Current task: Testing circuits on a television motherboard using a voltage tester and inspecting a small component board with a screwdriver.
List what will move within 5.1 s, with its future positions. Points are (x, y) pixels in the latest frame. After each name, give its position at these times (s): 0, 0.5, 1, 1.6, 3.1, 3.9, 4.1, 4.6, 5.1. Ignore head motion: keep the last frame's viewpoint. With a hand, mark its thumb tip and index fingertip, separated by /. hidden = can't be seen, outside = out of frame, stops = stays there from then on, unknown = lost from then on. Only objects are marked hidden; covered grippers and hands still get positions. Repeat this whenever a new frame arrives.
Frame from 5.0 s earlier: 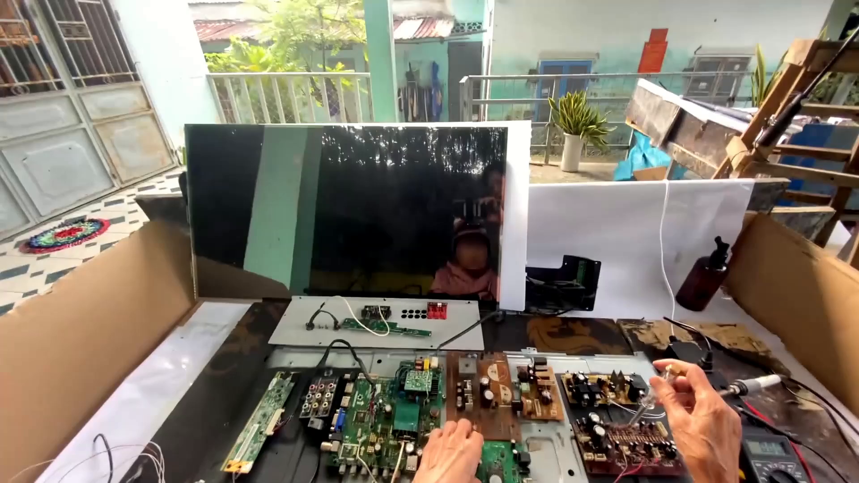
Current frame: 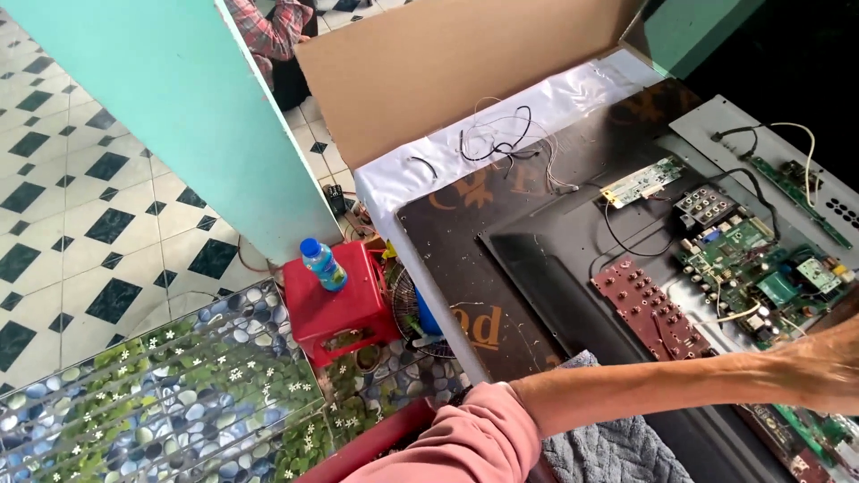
clear voltage tester screwdriver with gold cap: hidden hidden (826, 415) (826, 415) outside outside outside outside outside

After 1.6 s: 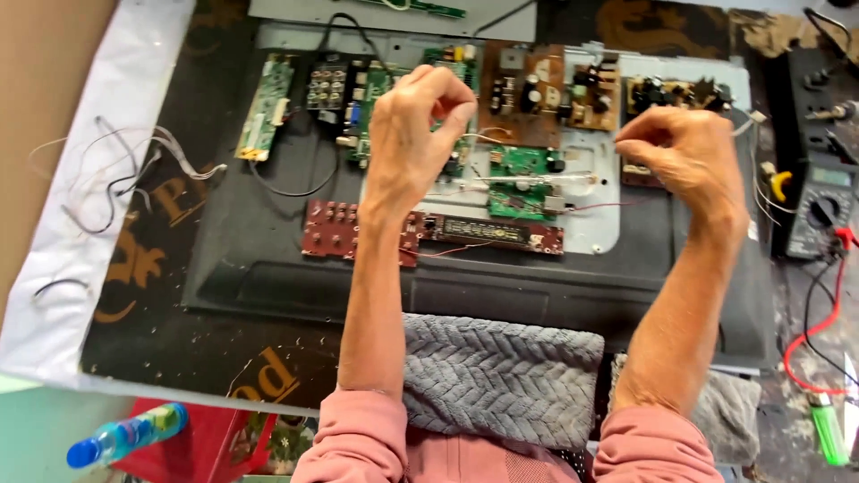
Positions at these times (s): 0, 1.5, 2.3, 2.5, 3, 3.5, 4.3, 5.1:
clear voltage tester screwdriver with gold cap: (544, 180) (582, 108) (546, 114) (545, 113) (536, 115) (542, 100) (501, 115) (639, 74)
left hand: (468, 106)/(466, 110) (464, 107)/(469, 113) (399, 122)/(422, 115) (398, 139)/(424, 117) (409, 140)/(427, 121) (393, 131)/(405, 131) (405, 117)/(404, 129) (418, 102)/(420, 91)
right hand: (615, 147)/(613, 145) (613, 92)/(617, 90) (573, 104)/(574, 97) (562, 111)/(570, 98) (544, 121)/(548, 100) (551, 94)/(552, 90) (507, 120)/(508, 105) (663, 63)/(663, 60)

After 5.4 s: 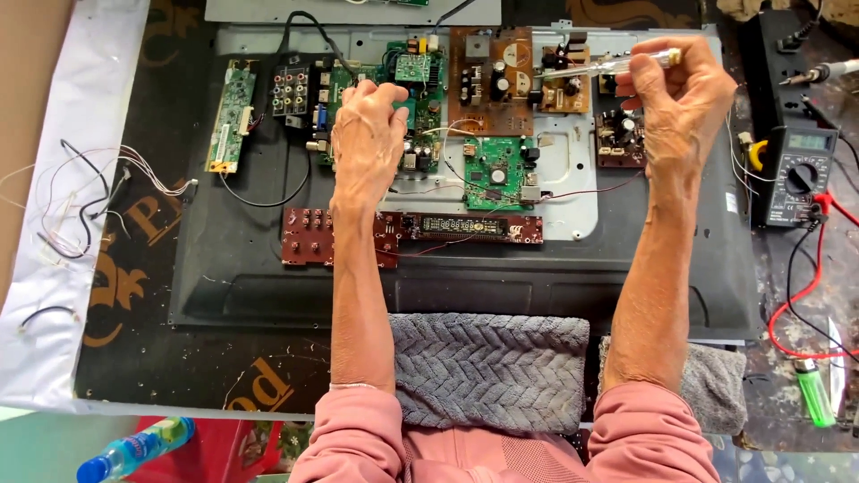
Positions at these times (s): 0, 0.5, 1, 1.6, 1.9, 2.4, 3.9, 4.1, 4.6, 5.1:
clear voltage tester screwdriver with gold cap: (611, 66) (577, 91) (581, 91) (531, 104) (528, 102) (522, 105) (620, 66) (649, 63) (654, 64) (645, 83)
left hand: (399, 112)/(402, 100) (442, 124)/(451, 114) (462, 161)/(452, 156) (453, 165)/(450, 166) (452, 161)/(450, 164) (451, 147)/(447, 160) (432, 120)/(440, 126) (435, 121)/(443, 124) (442, 101)/(434, 107) (422, 61)/(411, 96)
right hand: (634, 49)/(637, 48) (590, 68)/(593, 78) (593, 70)/(594, 71) (534, 85)/(541, 84) (529, 86)/(542, 83) (520, 85)/(536, 88) (636, 47)/(637, 51) (677, 39)/(681, 46) (671, 40)/(672, 48) (650, 45)/(662, 67)

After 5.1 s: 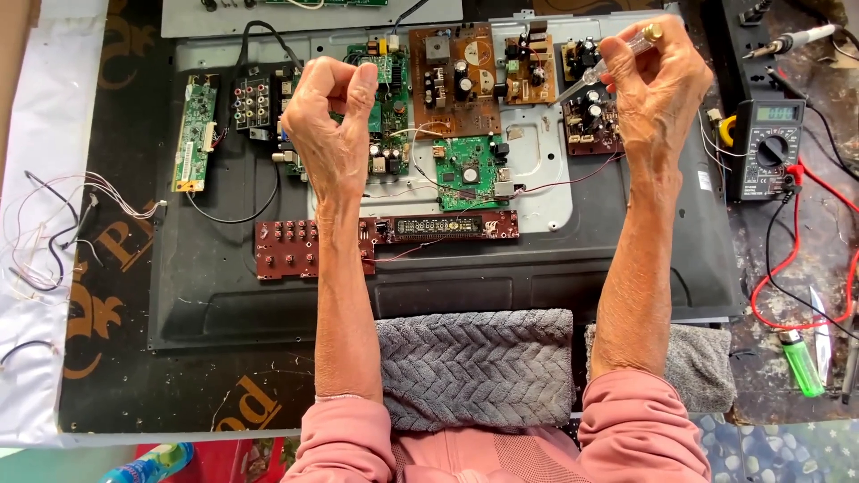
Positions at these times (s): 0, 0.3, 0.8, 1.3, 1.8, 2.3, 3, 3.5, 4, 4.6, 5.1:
clear voltage tester screwdriver with gold cap: (601, 68) (596, 72) (567, 79) (554, 88) (547, 93) (547, 90) (545, 89) (544, 90) (534, 90) stops
left hand: (369, 65)/(365, 101) (363, 69)/(372, 84) (364, 71)/(373, 79) (367, 71)/(376, 77) (373, 72)/(380, 81) (416, 121)/(415, 128) (438, 154)/(429, 149) stops
right hand: (602, 31)/(616, 51) (592, 33)/(607, 55) (565, 46)/(578, 63) (548, 57)/(563, 69) (537, 65)/(553, 76) (538, 62)/(552, 71) (535, 61)/(551, 76) (536, 63)/(549, 75) (525, 71)/(536, 72) stops

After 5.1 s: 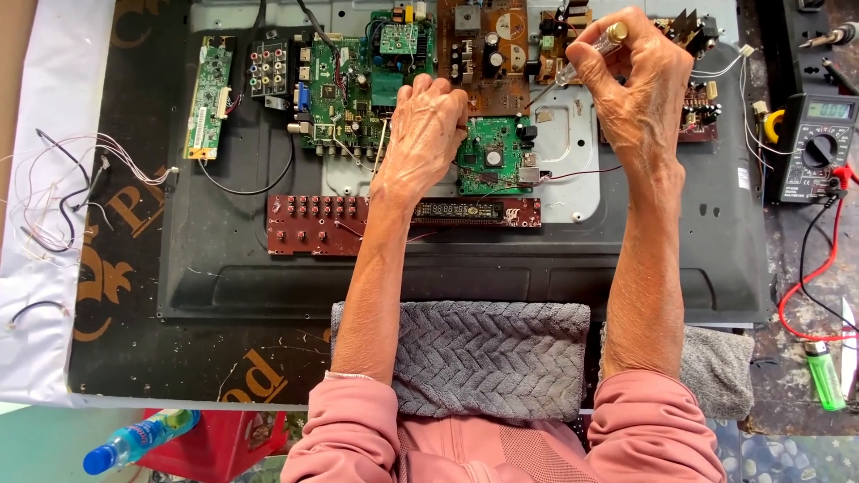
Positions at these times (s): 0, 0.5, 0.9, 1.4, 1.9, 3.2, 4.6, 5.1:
clear voltage tester screwdriver with gold cap: (573, 70) (569, 64) (575, 60) (569, 64) (569, 64) (642, 62) (567, 91) (505, 123)
left hand: (457, 133)/(454, 127) (455, 130)/(474, 102) (456, 130)/(475, 104) (451, 125)/(477, 105) (451, 125)/(476, 106) (452, 126)/(477, 106) (458, 127)/(443, 137) (437, 160)/(432, 163)
right hand: (567, 40)/(582, 48) (565, 37)/(578, 44) (573, 31)/(585, 43) (566, 34)/(580, 48) (568, 36)/(582, 45) (656, 17)/(659, 34) (562, 64)/(573, 73) (493, 108)/(508, 104)

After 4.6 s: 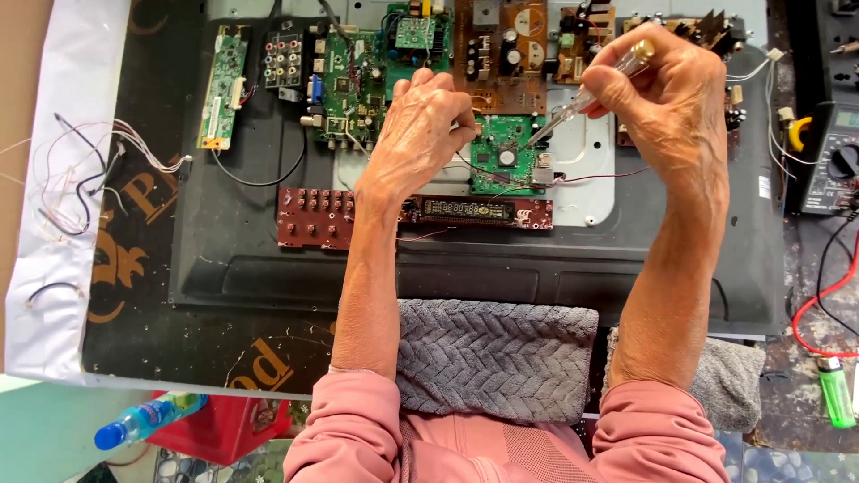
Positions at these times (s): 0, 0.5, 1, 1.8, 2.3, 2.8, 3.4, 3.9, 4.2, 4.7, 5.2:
clear voltage tester screwdriver with gold cap: (589, 95) (524, 127) (521, 118) (520, 111) (513, 114) (529, 125) (556, 120) (543, 133) (570, 126) (607, 124) (606, 116)
left hand: (474, 127)/(459, 137) (452, 160)/(447, 162) (425, 149)/(442, 163) (415, 126)/(432, 134) (432, 125)/(438, 134) (453, 141)/(453, 146) (480, 164)/(475, 165) (490, 172)/(480, 176) (484, 173)/(481, 180) (479, 176)/(486, 187) (473, 186)/(485, 191)
right hand: (586, 68)/(596, 77) (513, 111)/(527, 107) (515, 100)/(528, 99) (512, 100)/(525, 93) (516, 101)/(524, 90) (524, 109)/(534, 103) (552, 88)/(568, 98) (531, 103)/(553, 114) (560, 90)/(582, 105) (600, 90)/(616, 106) (605, 81)/(616, 98)

